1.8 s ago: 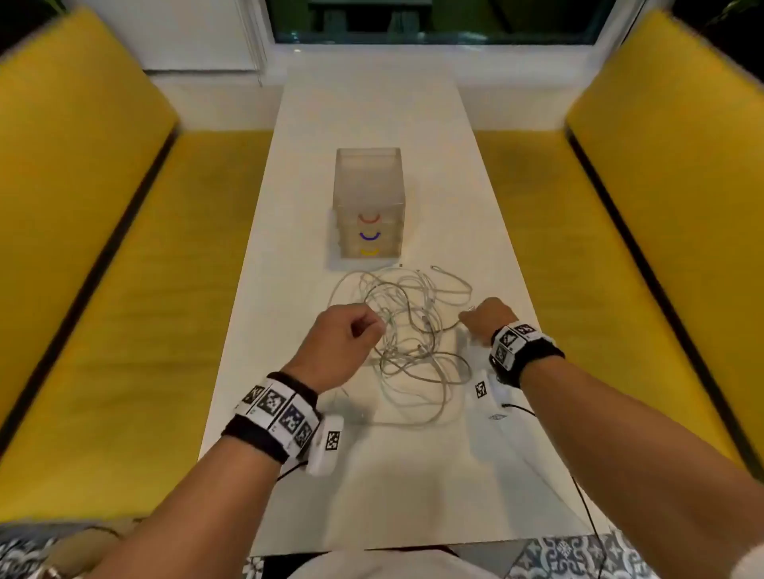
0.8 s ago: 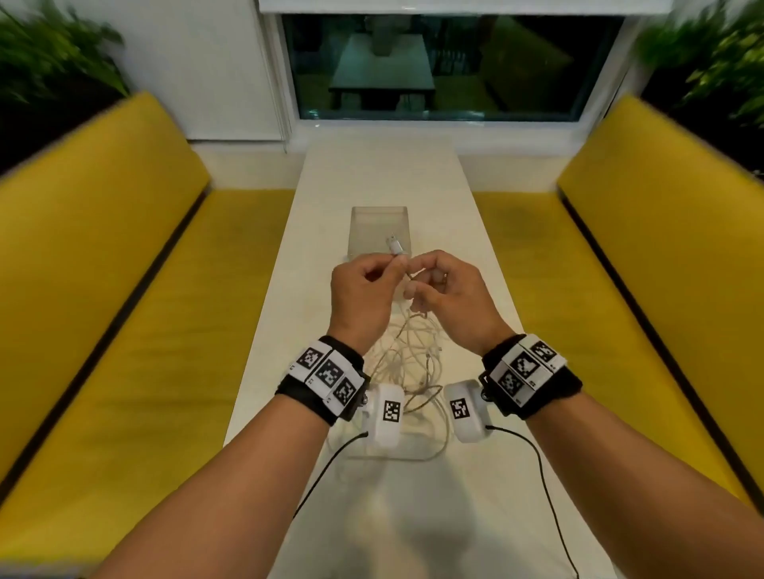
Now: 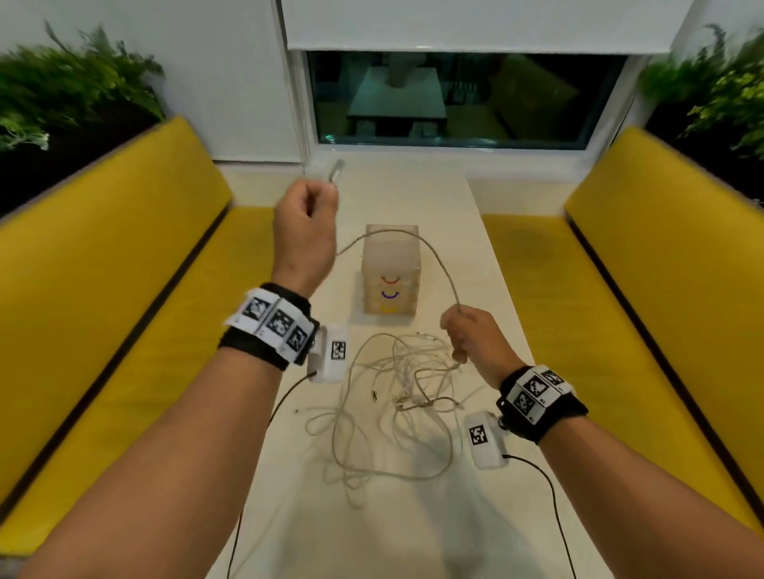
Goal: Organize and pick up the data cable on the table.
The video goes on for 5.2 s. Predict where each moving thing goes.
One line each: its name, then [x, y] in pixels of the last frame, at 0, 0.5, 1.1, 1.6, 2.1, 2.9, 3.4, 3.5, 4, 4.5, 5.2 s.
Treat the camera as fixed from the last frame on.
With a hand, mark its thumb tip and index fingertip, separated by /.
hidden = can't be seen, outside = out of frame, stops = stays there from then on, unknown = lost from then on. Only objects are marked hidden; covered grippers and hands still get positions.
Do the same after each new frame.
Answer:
tangled white data cables: [400, 388] [407, 396] [394, 410] [414, 405] [400, 401] [402, 389] stops
left hand: [333, 187]/[336, 199] [396, 260]/[392, 277] [337, 154]/[342, 171] [413, 308]/[403, 315] [380, 266]/[390, 281] [362, 245]/[375, 263] [362, 253]/[368, 285] [366, 261]/[371, 293] [382, 258]/[388, 290] [362, 268]/[372, 295] [344, 245]/[355, 270]
right hand: [445, 318]/[445, 330] [400, 293]/[402, 315] [402, 353]/[407, 379] [409, 335]/[411, 360] [411, 360]/[402, 373] [416, 371]/[416, 368] [446, 336]/[433, 344] [441, 335]/[447, 323] [394, 352]/[394, 356] [436, 369]/[418, 367] [466, 372]/[438, 350]

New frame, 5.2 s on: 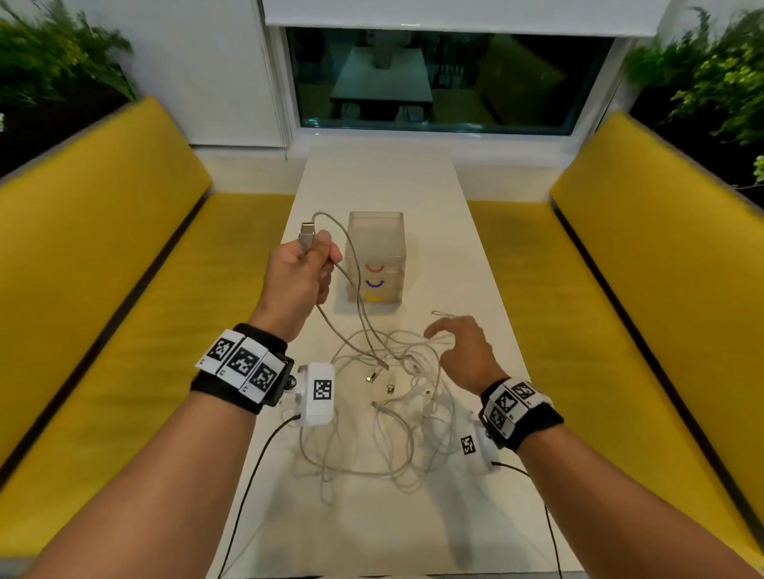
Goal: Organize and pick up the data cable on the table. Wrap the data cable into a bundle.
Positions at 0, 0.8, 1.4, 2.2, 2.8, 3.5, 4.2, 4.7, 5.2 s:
tangled white data cables: [382, 382] [380, 389] [389, 387] [392, 385] [394, 392] [403, 392] [376, 377] [395, 392] [389, 390]
left hand: [323, 233]/[335, 259] [335, 251]/[339, 273] [325, 274]/[341, 289] [364, 298]/[380, 305] [377, 301]/[389, 318] [392, 289]/[402, 309] [165, 105]/[202, 128] [426, 294]/[414, 292] [382, 275]/[369, 296]
right hand: [452, 362]/[423, 340] [426, 297]/[421, 307] [449, 341]/[449, 347] [394, 346]/[389, 338] [406, 322]/[385, 312] [396, 311]/[394, 332] [427, 369]/[429, 392] [400, 319]/[389, 326] [400, 319]/[391, 331]

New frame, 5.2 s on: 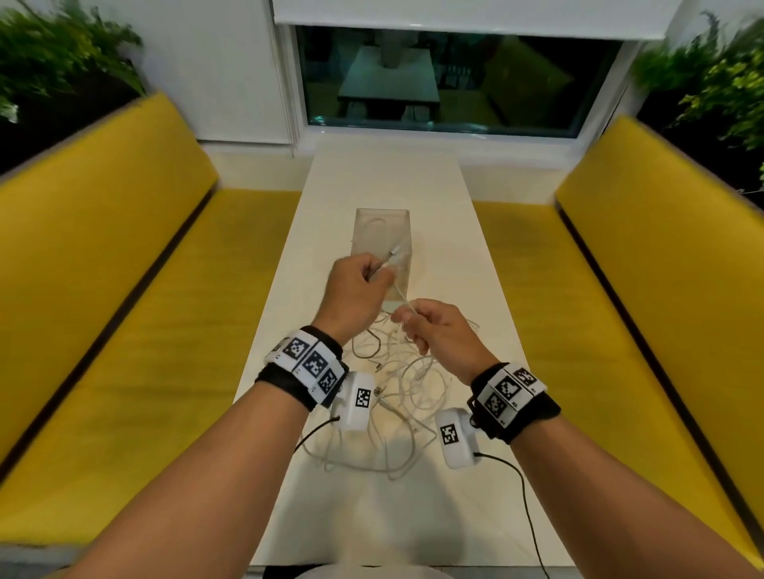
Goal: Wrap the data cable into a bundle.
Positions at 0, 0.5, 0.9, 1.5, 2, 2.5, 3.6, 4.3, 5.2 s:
tangled white data cables: [394, 382] [379, 359] [383, 371] [399, 378] [394, 377] [390, 365] [393, 344] [397, 349] [386, 343]
left hand: [389, 269]/[377, 289] [310, 220]/[309, 237] [335, 237]/[337, 269] [418, 307]/[419, 306] [420, 315]/[424, 300] [378, 277]/[376, 282] [339, 276]/[355, 282] [386, 272]/[396, 283] [304, 222]/[318, 239]
right hand: [406, 313]/[397, 324] [423, 370]/[418, 370] [446, 310]/[426, 307] [410, 328]/[399, 307] [418, 330]/[404, 290] [432, 315]/[428, 324] [402, 379]/[394, 376] [400, 285]/[395, 293] [408, 353]/[398, 394]

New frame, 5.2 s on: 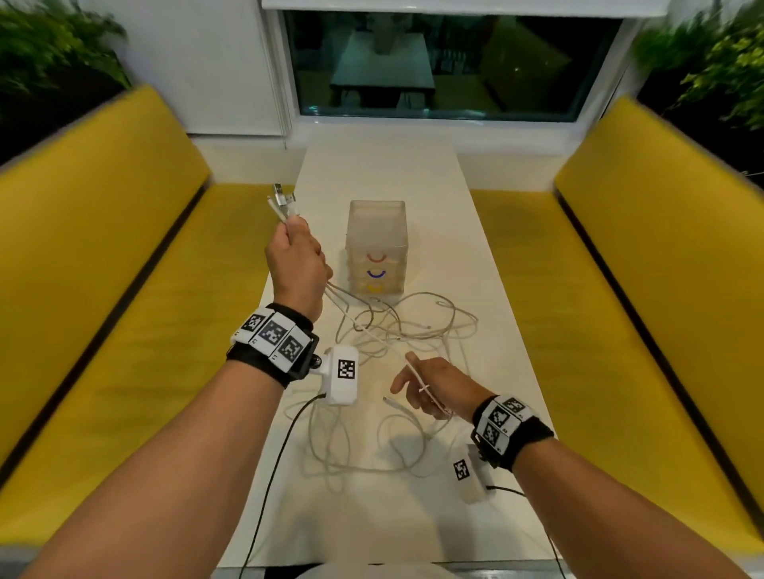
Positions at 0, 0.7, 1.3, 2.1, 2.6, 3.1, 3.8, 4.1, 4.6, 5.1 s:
left hand: [293, 218]/[308, 236] [394, 251]/[375, 279] [342, 225]/[331, 246] [380, 261]/[362, 290] [297, 264]/[297, 276] [303, 270]/[304, 281] [298, 263]/[299, 271] [288, 253]/[288, 262] [348, 252]/[365, 265] [375, 258]/[397, 267]
right hand: [405, 349]/[396, 391] [424, 288]/[416, 304] [419, 317]/[420, 340] [420, 298]/[409, 302] [468, 236]/[460, 237] [436, 328]/[427, 315] [448, 386]/[455, 388] [456, 318]/[451, 315] [382, 264]/[382, 271] [385, 268]/[381, 266]

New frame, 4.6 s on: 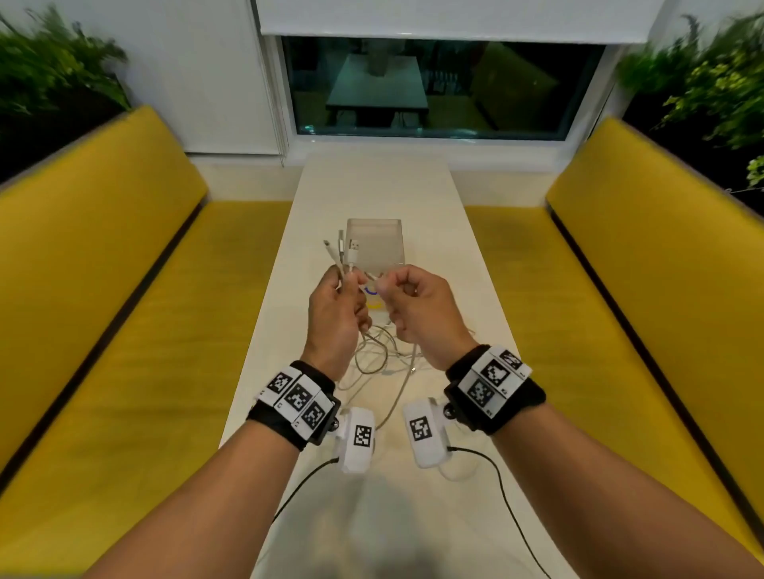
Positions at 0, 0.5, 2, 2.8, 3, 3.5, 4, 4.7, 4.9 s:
tangled white data cables: [382, 352] [388, 355] [398, 371] [384, 367] [391, 376] [378, 368] [387, 374] [380, 371] [378, 375]
left hand: [347, 272]/[363, 285] [373, 278]/[395, 287] [386, 257]/[379, 281] [356, 254]/[346, 273] [389, 267]/[383, 295] [326, 203]/[339, 222] [308, 249]/[311, 248] [310, 286]/[307, 290] [339, 296]/[353, 296]
right hand: [381, 284]/[381, 291] [383, 288]/[380, 285] [393, 294]/[382, 304] [431, 318]/[423, 320] [412, 292]/[401, 305] [401, 364]/[398, 385] [461, 313]/[450, 318] [476, 318]/[483, 311] [407, 362]/[392, 362]

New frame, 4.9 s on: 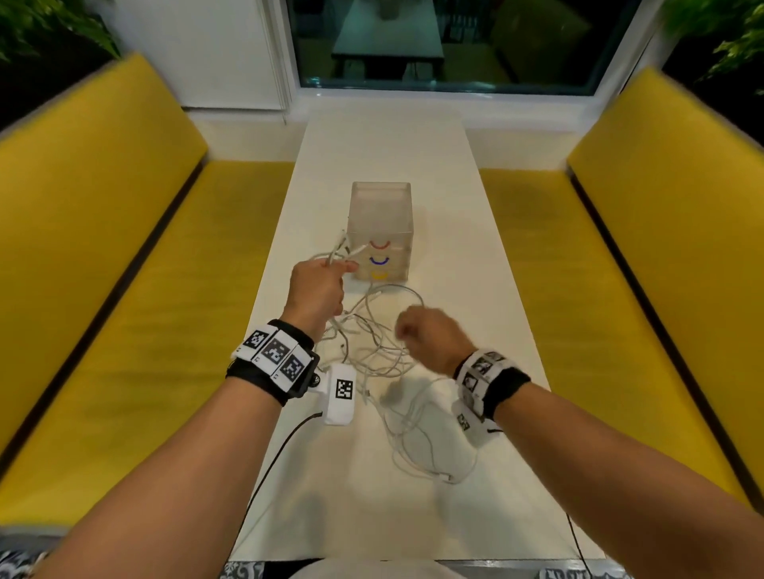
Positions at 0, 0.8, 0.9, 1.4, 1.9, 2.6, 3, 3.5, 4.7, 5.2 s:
tangled white data cables: [382, 352] [381, 363] [389, 365] [392, 350] [389, 340] [394, 352] [388, 353] [380, 343] [380, 348] [403, 358]
left hand: [340, 267]/[356, 269] [378, 312]/[369, 306] [380, 302]/[376, 309] [383, 292]/[372, 321] [384, 256]/[379, 277] [392, 259]/[403, 275] [353, 242]/[370, 264] [266, 181]/[284, 204] [312, 179]/[330, 203] [415, 233]/[399, 264]
right hand: [412, 338]/[397, 338] [377, 358]/[366, 356] [371, 354]/[360, 350] [397, 313]/[388, 311] [405, 285]/[396, 305] [403, 277]/[400, 284] [398, 310]/[406, 339] [424, 347]/[445, 369] [440, 330]/[442, 352] [397, 283]/[403, 310]

